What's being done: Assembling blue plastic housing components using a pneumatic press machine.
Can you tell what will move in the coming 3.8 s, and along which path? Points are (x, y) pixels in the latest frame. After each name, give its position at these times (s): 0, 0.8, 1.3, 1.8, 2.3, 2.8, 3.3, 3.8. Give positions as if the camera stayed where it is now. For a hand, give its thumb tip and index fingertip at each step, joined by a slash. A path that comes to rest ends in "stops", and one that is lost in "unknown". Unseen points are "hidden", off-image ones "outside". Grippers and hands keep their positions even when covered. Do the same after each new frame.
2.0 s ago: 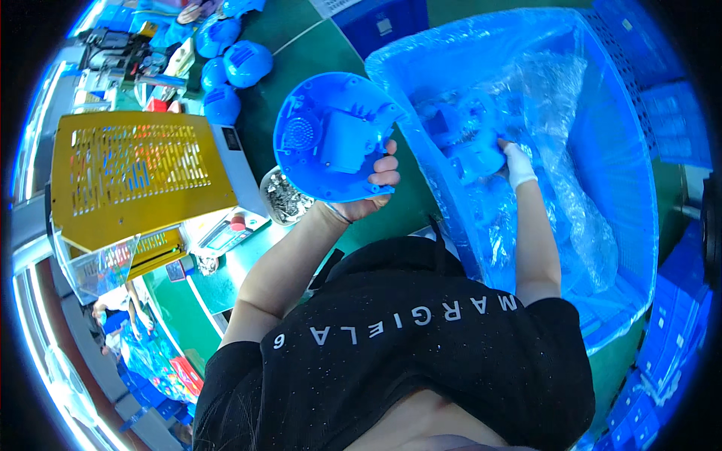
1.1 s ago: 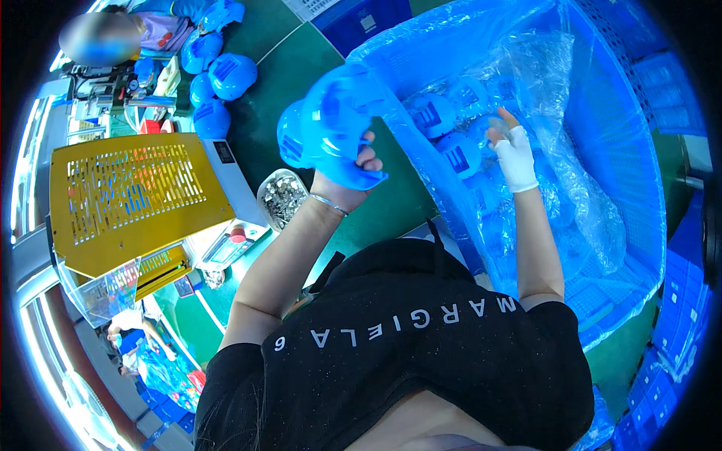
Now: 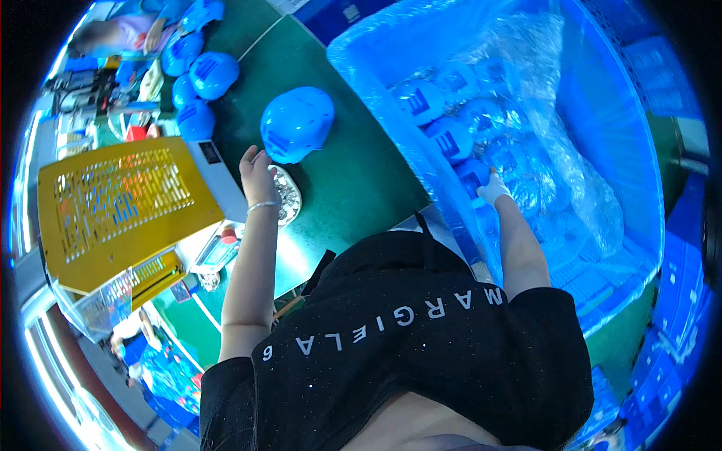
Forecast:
blue plastic housing shell: (298, 122) (256, 132) (555, 205) (498, 228) (506, 234) stops
blue plastic housing shell: hidden hidden (305, 103) (319, 107) (488, 130) (489, 155) (537, 215) (503, 255)
left hand: (264, 152)/(254, 148) (273, 142)/(284, 141) (286, 125)/(296, 120) (277, 144)/(295, 134) (434, 130)/(461, 126) (443, 144)/(465, 145) (524, 213)/(527, 204) (451, 211)/(460, 200)
right hand: (479, 189)/(491, 167) (305, 106)/(317, 68) (560, 203)/(548, 178) (496, 228)/(508, 206) (513, 263)/(515, 261) (521, 276)/(520, 277) (547, 228)/(567, 191) (508, 263)/(520, 243)

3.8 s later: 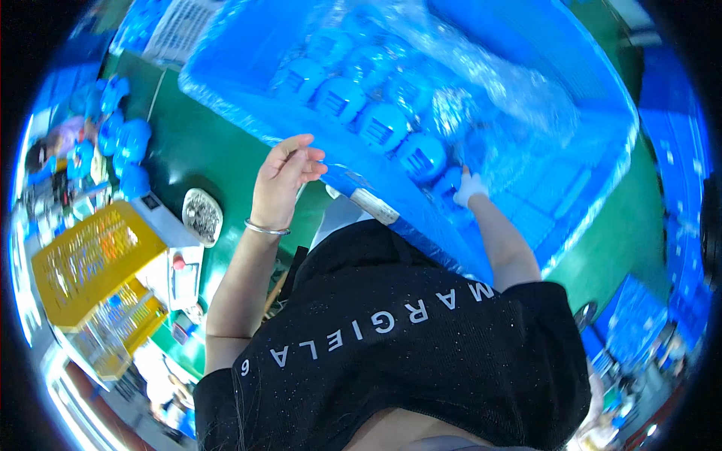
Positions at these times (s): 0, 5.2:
left hand: (295, 153)/(305, 139) outside

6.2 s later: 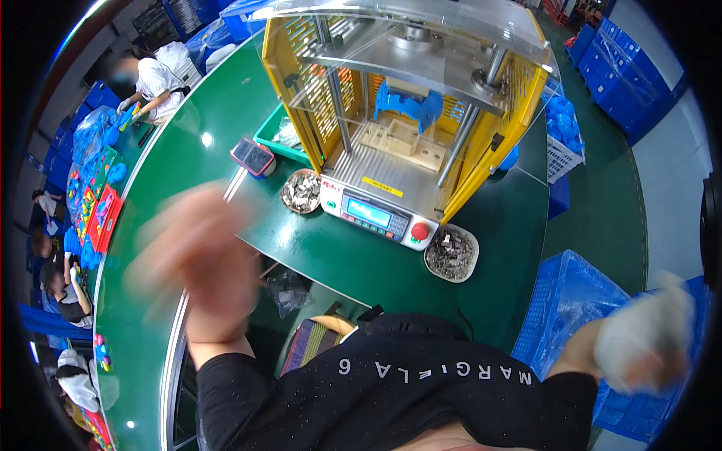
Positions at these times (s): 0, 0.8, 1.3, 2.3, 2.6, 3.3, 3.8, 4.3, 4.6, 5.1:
blue plastic housing shell: (407, 106) (395, 109) (372, 167) (554, 297) (580, 312) (573, 324) (573, 322) (567, 396) (502, 426) (508, 421)
left hand: (182, 321)/(187, 296) (364, 86)/(373, 95) (335, 145)/(346, 152) (533, 271)/(538, 246) (537, 279)/(535, 261) (546, 245)/(540, 248) (564, 258)/(555, 257) (536, 294)/(532, 293) (505, 293)/(501, 293) (500, 298)/(498, 298)

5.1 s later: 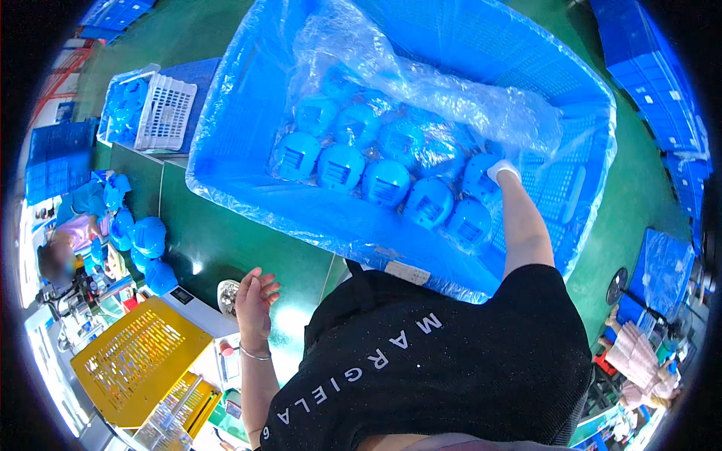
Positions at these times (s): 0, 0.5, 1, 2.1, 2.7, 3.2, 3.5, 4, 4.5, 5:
blue plastic housing shell: (149, 236) (149, 236) (149, 236) (144, 235) (170, 239) (201, 258) (191, 259) (199, 277) (205, 280) (199, 300)
blue plastic housing shell: hidden hidden hidden hidden (162, 284) (190, 313) stops
left hand: (252, 279)/(258, 270) (269, 301)/(273, 294) (304, 344)/(310, 339) (332, 373)/(334, 367) (329, 371)/(332, 366) (317, 366)/(320, 361) (312, 366)/(314, 360) (271, 347)/(272, 339) (209, 280)/(216, 273) (211, 306)/(209, 292)
right hand: (492, 169)/(499, 164) (408, 69)/(407, 70) (168, 221)/(175, 225) (153, 211)/(162, 215) (175, 209)/(183, 213) (187, 231)/(204, 219) (182, 240)/(191, 228) (193, 256)/(191, 243) (203, 253)/(195, 239) (202, 266)/(201, 243)

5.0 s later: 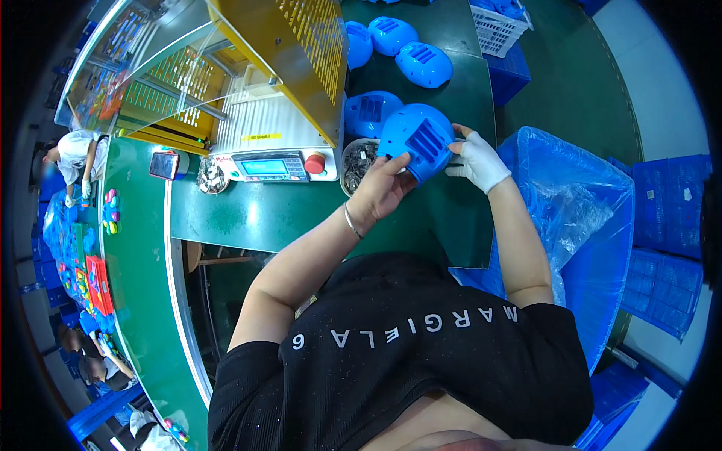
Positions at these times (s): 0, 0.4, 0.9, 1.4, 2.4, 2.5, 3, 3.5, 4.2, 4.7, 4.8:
blue plastic housing shell: (416, 142) (420, 158) (450, 195) (437, 201) (429, 186) (432, 187) (428, 185) (440, 178) (445, 176) (431, 181) (431, 181)
left hand: (405, 155)/(407, 145) (406, 178)/(409, 164) (406, 186)/(394, 165) (424, 205)/(387, 152) (417, 193)/(383, 133) (418, 193)/(384, 133) (415, 191)/(383, 131) (422, 193)/(398, 127) (425, 192)/(403, 125) (418, 191)/(387, 126) (418, 191)/(388, 127)
right hand: (450, 144)/(451, 128) (449, 158)/(459, 132) (467, 182)/(482, 147) (462, 192)/(468, 174) (452, 185)/(456, 179) (452, 185)/(456, 178) (451, 183)/(457, 177) (458, 182)/(462, 176) (458, 178)/(465, 172) (451, 181)/(459, 177) (451, 179)/(460, 174)

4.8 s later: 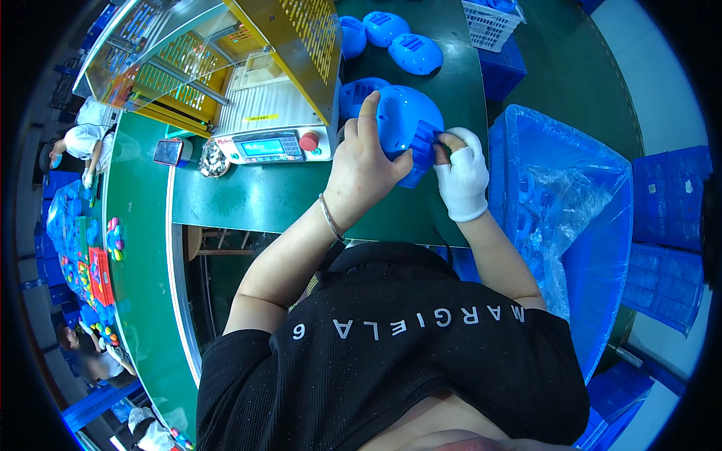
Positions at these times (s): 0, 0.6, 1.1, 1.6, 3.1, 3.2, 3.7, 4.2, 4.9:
blue plastic housing shell: (407, 131) (406, 135) (413, 135) (415, 135) (275, 202) (269, 198) (255, 197) stops
blue plastic housing shell: (415, 54) (415, 54) (415, 54) (415, 54) (415, 54) (415, 54) (415, 54) (403, 64) (370, 96)
left hand: (403, 154)/(370, 92) (401, 157)/(373, 94) (408, 158)/(380, 93) (410, 160)/(382, 94) (266, 211)/(253, 207) (261, 209)/(248, 203) (244, 209)/(234, 205) (236, 240)/(226, 234) (269, 271)/(258, 263)
right hand: (437, 146)/(444, 139) (434, 154)/(441, 144) (443, 153)/(448, 145) (442, 151)/(449, 146) (406, 138)/(415, 128) (391, 116)/(411, 105) (421, 63)/(445, 74) (420, 61)/(439, 63) (392, 23)/(414, 33)

